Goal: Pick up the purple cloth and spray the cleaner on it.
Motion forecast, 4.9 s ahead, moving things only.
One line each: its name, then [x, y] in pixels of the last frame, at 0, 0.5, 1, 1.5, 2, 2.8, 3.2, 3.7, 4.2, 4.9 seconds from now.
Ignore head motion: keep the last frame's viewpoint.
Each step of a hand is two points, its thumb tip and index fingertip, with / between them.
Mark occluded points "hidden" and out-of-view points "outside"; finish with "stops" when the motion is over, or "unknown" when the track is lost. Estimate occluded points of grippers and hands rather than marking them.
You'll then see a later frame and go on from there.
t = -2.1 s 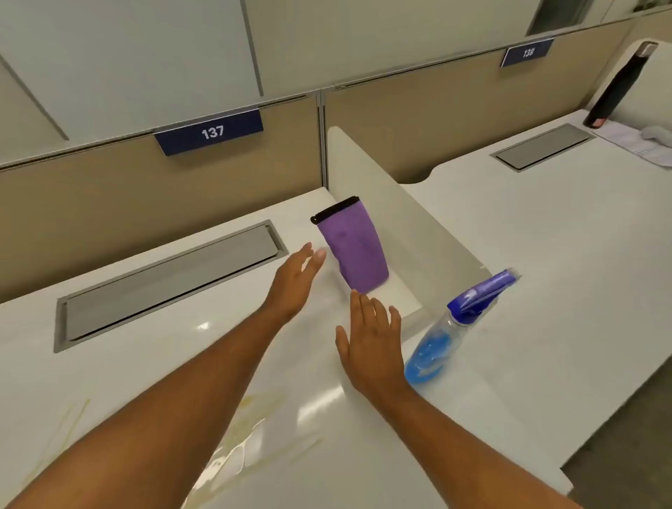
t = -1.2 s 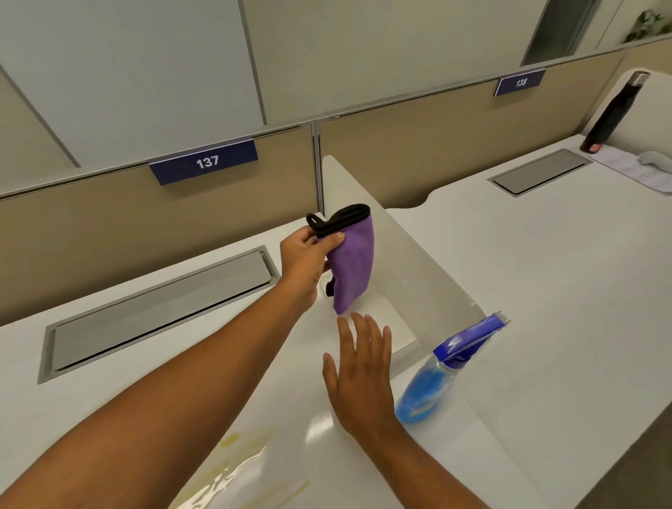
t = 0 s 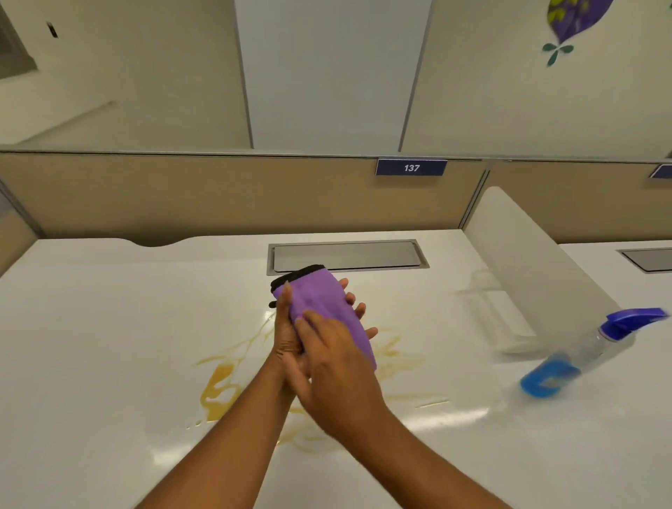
purple cloth with black trim: [328, 306] [387, 330] [526, 332] [522, 330] [471, 328] [413, 328] [421, 327] [418, 315] [421, 313] [428, 314]
blue cleaner spray bottle: [583, 357] [583, 357] [583, 357] [571, 341] [553, 344] [481, 384] [492, 370] [497, 403] [519, 417] [549, 398]
left hand: [302, 283]/[357, 289] [374, 283]/[421, 297] [526, 285]/[564, 312] [520, 286]/[557, 312] [461, 274]/[504, 299] [418, 278]/[428, 291] [415, 284]/[417, 289] [414, 273]/[428, 284] [402, 273]/[431, 279] [407, 267]/[436, 275]
right hand: [290, 352]/[298, 321] [542, 376]/[582, 354] [589, 353]/[639, 337] [576, 330]/[620, 315] [538, 310]/[548, 302] [438, 309]/[446, 327] [456, 292]/[458, 313] [436, 327]/[447, 341] [448, 348]/[447, 359] [510, 340]/[495, 339]

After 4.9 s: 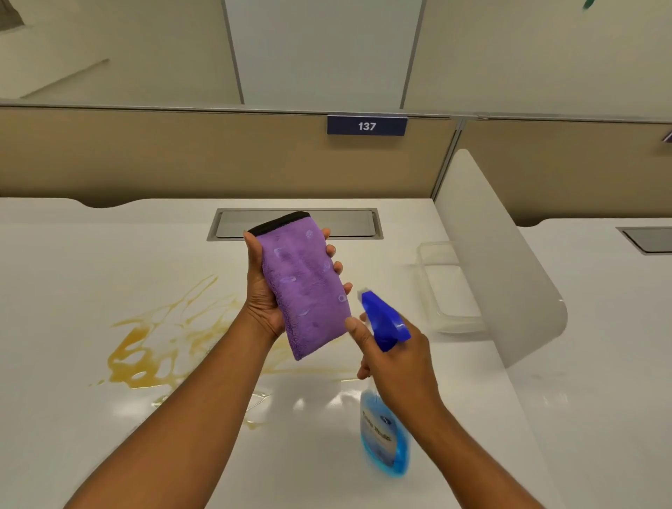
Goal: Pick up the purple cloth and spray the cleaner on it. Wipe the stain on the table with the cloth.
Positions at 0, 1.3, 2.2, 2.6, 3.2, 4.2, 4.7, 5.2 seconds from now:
purple cloth with black trim: [301, 285] [327, 344] [202, 351] [244, 316] [230, 322] [195, 316] [174, 397] [120, 351]
blue cleaner spray bottle: [383, 386] [489, 334] [521, 355] stops
left hand: [272, 232]/[335, 243] [289, 281]/[358, 299] [210, 302]/[219, 315] [256, 297]/[228, 282] [208, 357]/[177, 335] [126, 448]/[81, 397] [115, 451]/[69, 403] [105, 457]/[58, 411]
right hand: [358, 319]/[364, 317] [473, 318]/[504, 310] [313, 310]/[309, 305] [289, 265]/[284, 262] [214, 315]/[247, 294] [189, 314]/[192, 289] [172, 402]/[155, 380] [103, 347]/[96, 333]

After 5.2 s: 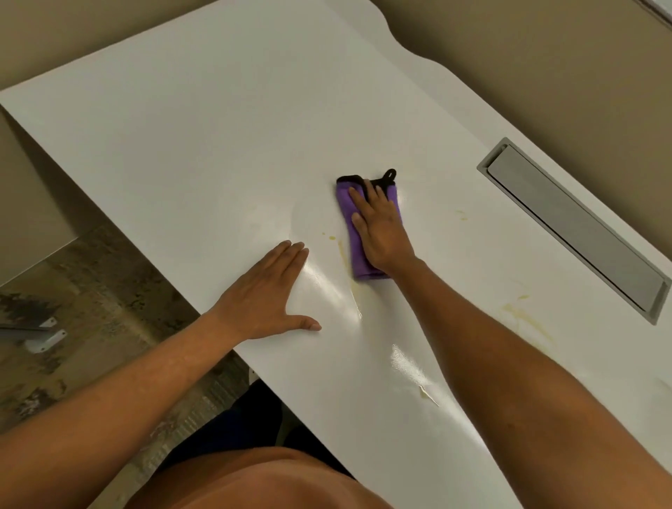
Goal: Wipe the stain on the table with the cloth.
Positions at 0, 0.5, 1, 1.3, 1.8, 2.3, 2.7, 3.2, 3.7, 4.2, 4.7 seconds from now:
purple cloth with black trim: [362, 226] [338, 287] [331, 259] [398, 238] [410, 343] [431, 227] [423, 336] [378, 253] [443, 262] [312, 276] [353, 213]
left hand: [325, 320]/[303, 241] [313, 331]/[301, 244] [315, 332]/[300, 245] [316, 331]/[303, 245] [314, 333]/[302, 246] [311, 334]/[326, 265] [310, 333]/[324, 265] [311, 331]/[322, 268] [309, 336]/[316, 254] [307, 325]/[256, 240] [309, 326]/[258, 240]
right hand: [358, 213]/[355, 191] [332, 280]/[323, 251] [324, 254]/[316, 228] [394, 230]/[394, 209] [407, 337]/[403, 305] [426, 213]/[433, 193] [420, 332]/[416, 298] [372, 246]/[373, 220] [439, 252]/[443, 231] [306, 277]/[294, 247] [345, 205]/[340, 181]

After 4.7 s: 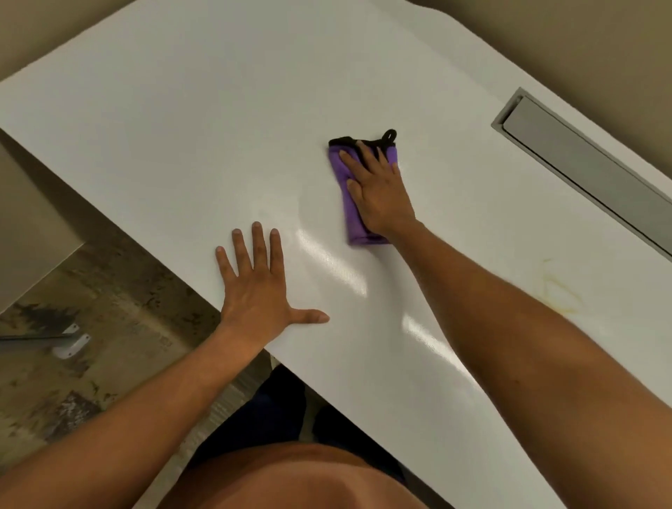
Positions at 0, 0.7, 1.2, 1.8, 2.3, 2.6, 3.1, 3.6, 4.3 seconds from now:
purple cloth with black trim: [363, 189] [523, 345] [591, 392] [545, 429] [524, 307] [542, 428] [541, 270] [556, 419] [461, 264]
left hand: [330, 311]/[267, 228] [381, 371]/[362, 278] [371, 367]/[371, 287] [413, 379]/[412, 299] [423, 391]/[426, 311] [423, 390]/[425, 311] [423, 388]/[424, 310] [422, 389]/[424, 308] [418, 383]/[424, 307]
right hand: [353, 181]/[345, 155] [516, 338]/[520, 305] [587, 381]/[597, 350] [540, 419]/[538, 381] [522, 297]/[528, 269] [535, 419]/[537, 382] [540, 259]/[545, 234] [549, 407]/[546, 370] [456, 258]/[450, 229]

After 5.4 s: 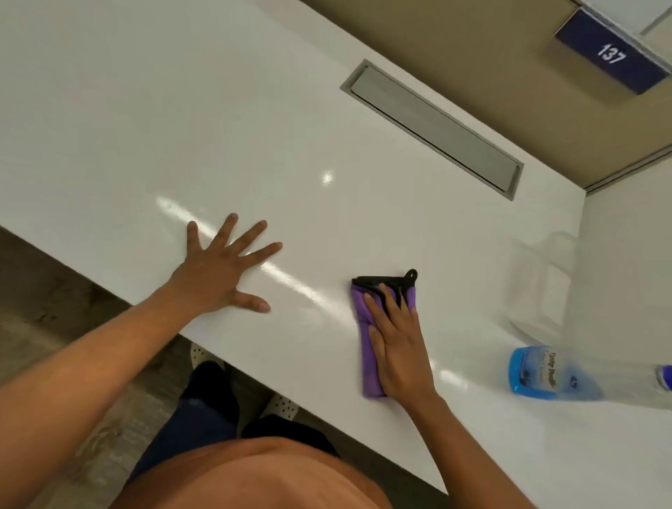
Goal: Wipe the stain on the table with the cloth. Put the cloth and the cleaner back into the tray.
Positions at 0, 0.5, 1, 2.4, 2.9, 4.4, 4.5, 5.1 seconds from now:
purple cloth with black trim: [380, 331] [392, 267] [409, 201] [329, 299] [333, 302] [573, 245] [613, 237] [633, 234]
left hand: [272, 306]/[276, 239] [270, 307]/[273, 240] [271, 306]/[273, 236] [260, 290]/[236, 237] [315, 288]/[314, 263] [583, 194]/[588, 211] [621, 186]/[625, 206] [638, 201]/[645, 205]
right hand: [378, 326]/[369, 293] [389, 256]/[390, 230] [407, 183]/[411, 170] [321, 294]/[310, 265] [339, 295]/[359, 294] [634, 218]/outside outside outside

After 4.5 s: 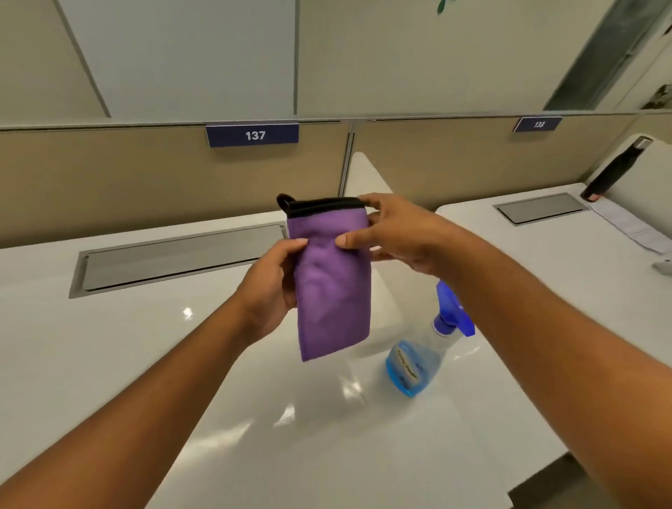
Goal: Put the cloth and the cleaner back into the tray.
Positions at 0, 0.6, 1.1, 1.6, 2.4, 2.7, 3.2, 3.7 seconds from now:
purple cloth with black trim: [331, 277] [364, 233] [360, 258] stops
blue cleaner spray bottle: [428, 346] [428, 346] [428, 346] [428, 346] [428, 346] [429, 347] [434, 255] [404, 279]
left hand: [302, 246]/[323, 246] [345, 215]/[354, 210] [349, 241]/[352, 238] [352, 253]/[341, 238] [342, 300]/[332, 291] [350, 315]/[340, 298] [349, 323]/[340, 301] [356, 333]/[340, 300]
right hand: [338, 246]/[339, 214] [375, 210]/[374, 193] [369, 236]/[371, 228] [381, 237]/[381, 218] [428, 385]/[429, 319] [422, 377]/[421, 331] [402, 267]/[436, 239] [382, 280]/[410, 266]

